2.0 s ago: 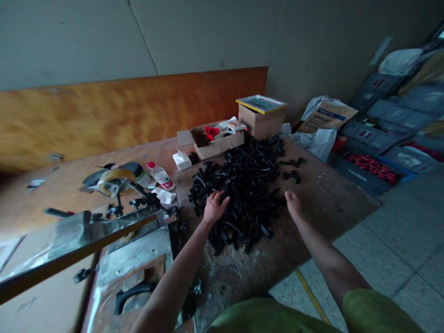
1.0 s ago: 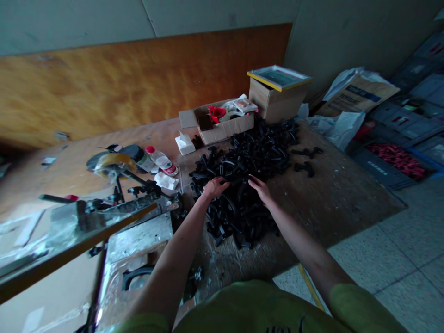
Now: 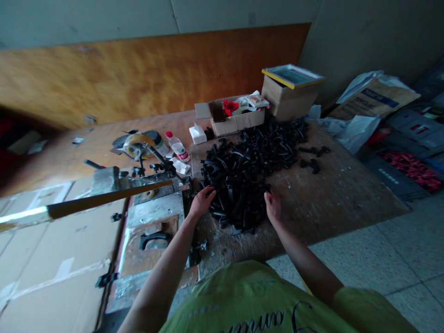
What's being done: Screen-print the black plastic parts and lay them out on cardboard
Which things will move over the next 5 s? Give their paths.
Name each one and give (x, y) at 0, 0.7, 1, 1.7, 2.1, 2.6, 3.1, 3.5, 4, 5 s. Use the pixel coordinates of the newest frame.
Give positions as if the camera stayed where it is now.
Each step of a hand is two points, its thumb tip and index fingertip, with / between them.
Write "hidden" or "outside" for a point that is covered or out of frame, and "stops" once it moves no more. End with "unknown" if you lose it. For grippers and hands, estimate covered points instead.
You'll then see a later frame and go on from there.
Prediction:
yellow-edged printing screen frame: (114, 190) (114, 190) (114, 190) (118, 245) (135, 247) (130, 247) (128, 246) (124, 249) (85, 263) (55, 208)
ink-covered squeegee: (106, 179) (106, 179) (106, 179) (106, 179) (119, 227) (122, 238) (120, 249) (124, 253) (109, 211) (109, 211)
left hand: (214, 191)/(215, 188) (191, 198)/(192, 193) (19, 244)/(30, 235) (16, 267)/(63, 253) (109, 261)/(117, 246) (112, 260)/(120, 247) (111, 260)/(122, 248) (109, 261)/(122, 248) (33, 268)/(78, 249) unknown
right hand: (267, 193)/(266, 190) (255, 187)/(256, 179) (173, 228)/(170, 216) (173, 203)/(177, 199) (130, 226)/(130, 217) (134, 236)/(142, 229) (136, 243)/(137, 245) (138, 249)/(138, 251) (140, 192)/(149, 181) (217, 202)/(220, 196)

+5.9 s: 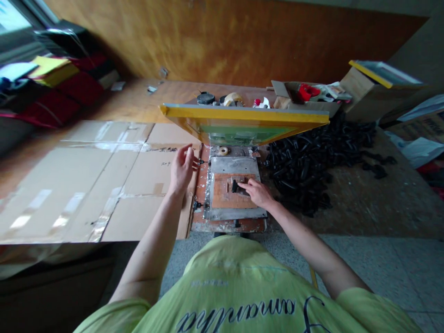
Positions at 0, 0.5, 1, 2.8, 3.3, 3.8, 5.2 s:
yellow-edged printing screen frame: (239, 128) (237, 179) (234, 185) (241, 127) (241, 127) (238, 182) (242, 160)
ink-covered squeegee: (234, 150) (234, 150) (235, 177) hidden hidden (235, 152) (235, 152)
black plastic handle: (239, 188) hidden hidden hidden (163, 199) stops
black plastic handle: hidden hidden hidden (280, 175) (242, 183) hidden (236, 187)
left hand: (190, 149)/(193, 147) (193, 173)/(203, 174) (208, 194)/(205, 187) unknown
right hand: (249, 190)/(239, 184) (260, 178)/(256, 178) (237, 181)/(235, 181) (278, 181)/(280, 180) (248, 185)/(242, 177) (264, 168)/(259, 169) (264, 151)/(263, 152)

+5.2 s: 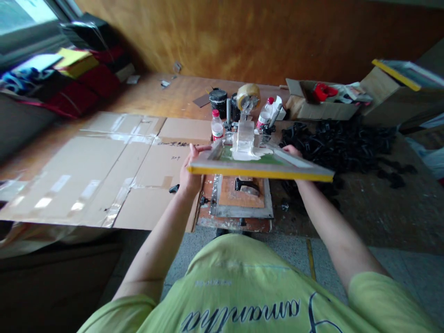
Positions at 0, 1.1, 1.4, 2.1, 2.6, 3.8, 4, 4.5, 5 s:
yellow-edged printing screen frame: (251, 159) (258, 126) (258, 126) (244, 184) (242, 182) (257, 126) stops
ink-covered squeegee: (246, 136) (246, 136) (246, 136) (246, 136) (244, 184) hidden hidden hidden hidden
black plastic handle: (246, 186) (170, 193) (174, 195) stops
black plastic handle: hidden hidden (249, 178) hidden hidden (243, 184) (231, 188) (162, 201) (167, 198)
left hand: (193, 146)/(211, 150) (180, 193)/(180, 197) (188, 159)/(191, 165) (207, 182)/(212, 179) (214, 192)/(213, 187) (195, 129)/(208, 130) (235, 188)/(239, 196) (170, 198)/(172, 205) (187, 153)/(193, 156)
right hand: (275, 151)/(274, 152) (285, 176)/(286, 177) (260, 185)/(252, 177) unknown

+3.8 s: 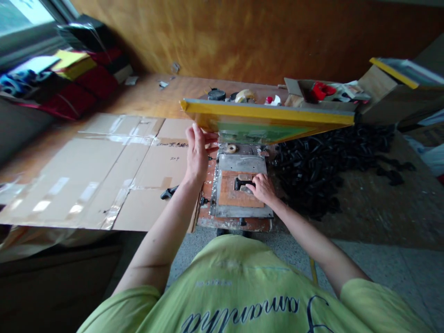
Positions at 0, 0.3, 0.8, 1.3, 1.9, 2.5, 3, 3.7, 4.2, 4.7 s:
yellow-edged printing screen frame: (255, 125) (252, 125) (252, 125) (252, 125) (243, 183) (241, 183) (242, 183) (257, 129) stops
ink-covered squeegee: hidden hidden hidden hidden (243, 163) (250, 181) (242, 161) hidden hidden hidden
black plastic handle: (243, 184) (230, 188) (162, 202) (167, 199) stops
black plastic handle: hidden hidden hidden (247, 185) hidden hidden hidden (243, 182) (159, 204) (159, 204)
left hand: (193, 129)/(207, 130) (235, 188)/(239, 196) (170, 199)/(171, 206) (186, 153)/(192, 156) (214, 190)/(211, 183) (214, 192)/(213, 188) (213, 188)/(211, 181) (218, 159)/(225, 161) (170, 200)/(177, 203) (168, 202)/(165, 208)
right hand: (248, 183)/(253, 183) (235, 189)/(238, 190) (280, 180)/(284, 174) (254, 183)/(248, 179) (266, 163)/(267, 152) (249, 185)/(245, 187) (244, 162)/(241, 148) (247, 184)/(251, 184) (278, 185)/(274, 175) (267, 176)/(271, 173)

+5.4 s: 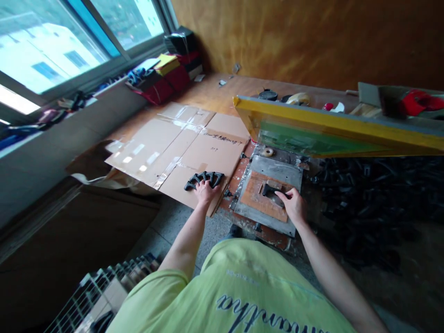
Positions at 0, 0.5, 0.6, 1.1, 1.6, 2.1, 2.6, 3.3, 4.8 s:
yellow-edged printing screen frame: (312, 134) (312, 134) (312, 134) (312, 134) (312, 134) (312, 134) (312, 134) (287, 161) (270, 189)
ink-covered squeegee: hidden (293, 129) (293, 129) (293, 129) (293, 129) (293, 129) (293, 129) (293, 129) (275, 162)
black plastic handle: (219, 179) (214, 158) (214, 146) (217, 115) (218, 116) stops
black plastic handle: (212, 178) (207, 155) (208, 144) (212, 113) (214, 114) stops
black plastic handle: (205, 177) (200, 152) (201, 140) (207, 110) (209, 111) (212, 111) stops
black plastic handle: (198, 179) (191, 149) (192, 136) (200, 108) (203, 108) (206, 109) (208, 114) stops
black plastic handle: (190, 184) (188, 159) (189, 145) (197, 114) (198, 113) (201, 112) stops
left hand: (218, 185)/(210, 181) (212, 166)/(207, 161) (212, 154)/(208, 150) (216, 121)/(212, 119) (216, 121)/(213, 117) (219, 120)/(215, 117) (228, 124)/(225, 119) (238, 137)/(246, 149) (241, 179)/(240, 172)
right hand: (276, 190)/(284, 196) (272, 191)/(278, 187) (271, 193)/(279, 186) (273, 195)/(276, 184) (272, 193)/(275, 180) (275, 195)/(277, 186) (272, 193)/(276, 182) (284, 195)/(282, 191) (285, 158)/(289, 143)

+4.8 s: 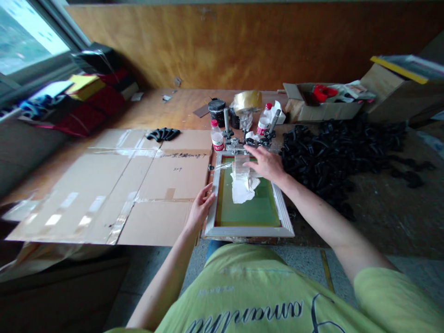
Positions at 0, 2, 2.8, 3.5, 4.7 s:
yellow-edged printing screen frame: (246, 192) (249, 189) (253, 162) (250, 183) (246, 192)
ink-covered squeegee: (241, 166) (243, 158) (243, 158) (243, 158) (248, 199)
left hand: (215, 194)/(213, 185) (204, 182)/(212, 184) (197, 161)/(209, 162) (204, 183)/(212, 183) (219, 202)/(215, 196)

